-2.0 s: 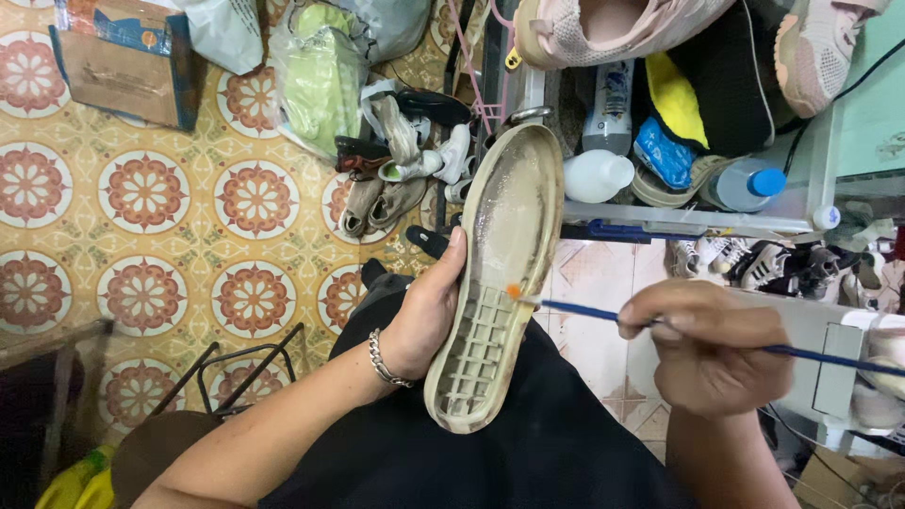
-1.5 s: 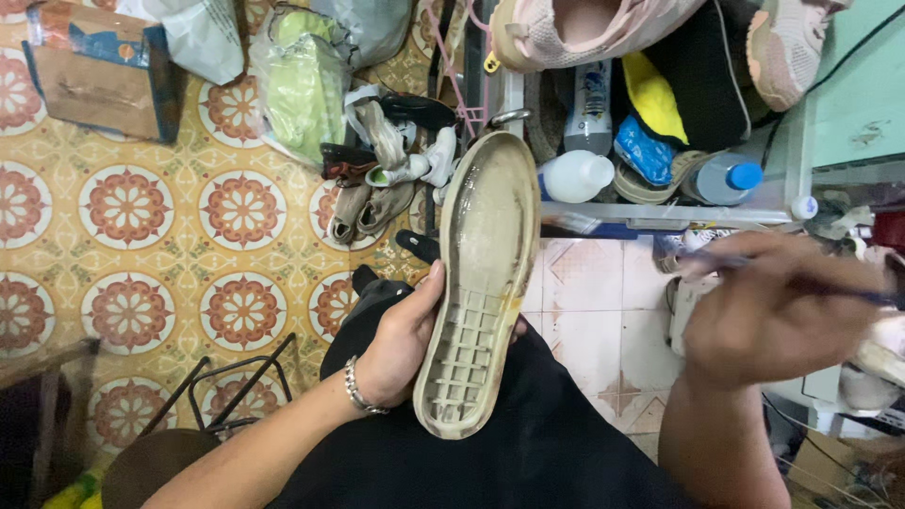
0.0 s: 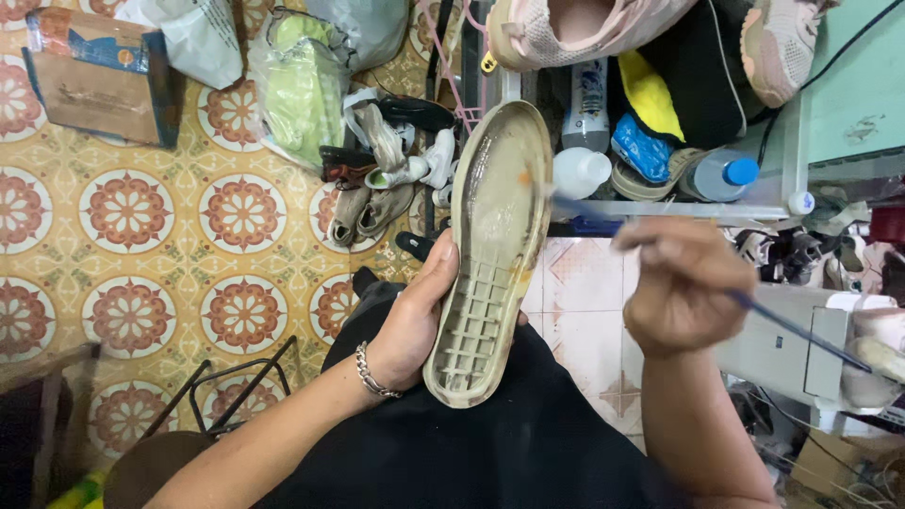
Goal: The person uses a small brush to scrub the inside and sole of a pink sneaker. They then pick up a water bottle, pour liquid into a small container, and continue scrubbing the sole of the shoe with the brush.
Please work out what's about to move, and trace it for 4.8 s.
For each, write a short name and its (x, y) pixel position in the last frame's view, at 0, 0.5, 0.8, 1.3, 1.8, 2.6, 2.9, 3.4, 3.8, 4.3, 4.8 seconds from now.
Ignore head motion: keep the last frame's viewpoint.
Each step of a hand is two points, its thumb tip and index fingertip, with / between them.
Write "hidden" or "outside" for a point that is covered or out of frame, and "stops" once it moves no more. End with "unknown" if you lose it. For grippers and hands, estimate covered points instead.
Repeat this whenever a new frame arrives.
beige rubber shoe sole: (492, 254) (485, 251) (496, 249) (497, 250) (496, 256) (476, 230) (477, 235) (480, 234) (486, 231) (490, 232) (499, 230)
small blue-handled brush: (700, 276) (691, 305) (709, 284) (688, 310) (694, 289) (732, 248) (747, 201) (755, 197) (683, 249) (620, 267) (633, 264)
left hand: (455, 248)/(489, 232) (454, 249)/(485, 228) (460, 248)/(491, 237) (460, 248)/(496, 236) (458, 255)/(493, 243) (439, 240)/(477, 227) (443, 238)/(472, 231) (443, 250)/(484, 235) (441, 239)/(493, 236) (443, 241)/(505, 249) (448, 242)/(509, 250)
right hand: (651, 246)/(666, 255) (644, 275)/(662, 282) (662, 255)/(679, 268) (659, 288)/(662, 286) (658, 256)/(683, 265) (796, 245)/(774, 255) (787, 180)/(795, 191) (828, 182)/(831, 190) (758, 232)/(751, 243) (633, 255)/(654, 266) (646, 254)/(666, 267)

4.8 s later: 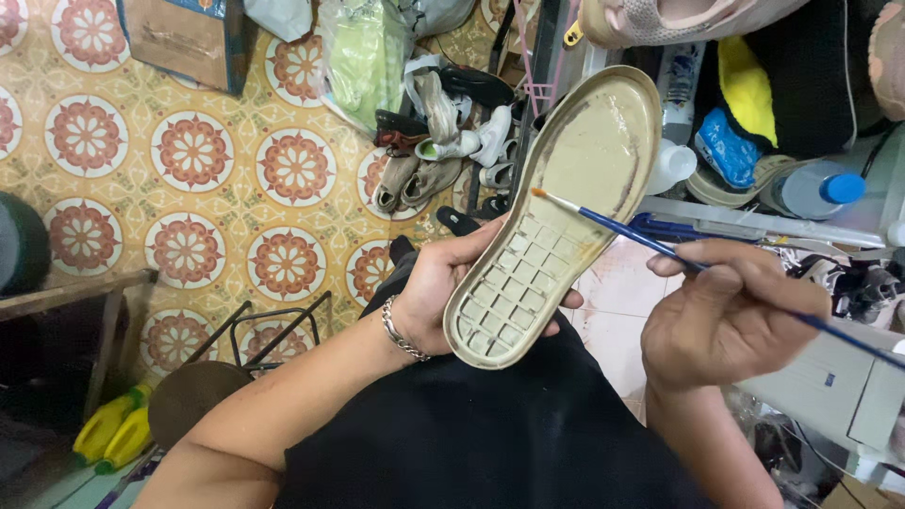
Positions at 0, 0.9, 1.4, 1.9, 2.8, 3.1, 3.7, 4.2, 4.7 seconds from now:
beige rubber shoe sole: (560, 215) (568, 216) (559, 211) (526, 196) (539, 178) (546, 158) (544, 145) (528, 143) (513, 140)
small blue-handled brush: (707, 271) (685, 298) (681, 333) (854, 227) (856, 215) (740, 258) (733, 267) (724, 338) (704, 351)
left hand: (504, 220)/(567, 237) (510, 227)/(562, 225) (507, 223)/(549, 215) (473, 220)/(508, 199) (490, 200)/(526, 186) (496, 194)/(523, 171) (494, 198)/(518, 168) (482, 192)/(503, 164) (469, 189)/(488, 157)
right hand: (725, 262)/(747, 280) (718, 305)/(739, 313) (726, 366)/(710, 348) outside outside (774, 238)/(765, 252) (711, 251)/(739, 266) (660, 307)/(688, 310) (642, 326)/(669, 326)

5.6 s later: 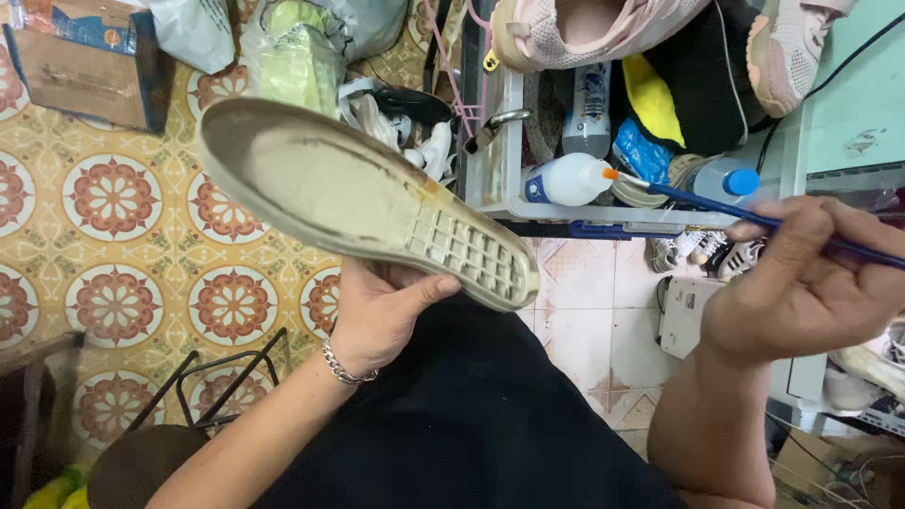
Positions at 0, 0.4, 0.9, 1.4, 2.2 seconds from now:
beige rubber shoe sole: (365, 204) (349, 206) (339, 207) (344, 207) (338, 250)
small blue-handled brush: (756, 219) (697, 263) (681, 298) (671, 317) (692, 325)
left hand: (453, 279)/(425, 226) (466, 279)/(448, 250) (461, 281)/(436, 237) (463, 282)/(440, 239) (480, 295)/(467, 229)
right hand: (820, 208)/(826, 214) (766, 250)/(777, 265) (661, 327)/(712, 312) (645, 346)/(678, 329) (667, 313)/(692, 318)

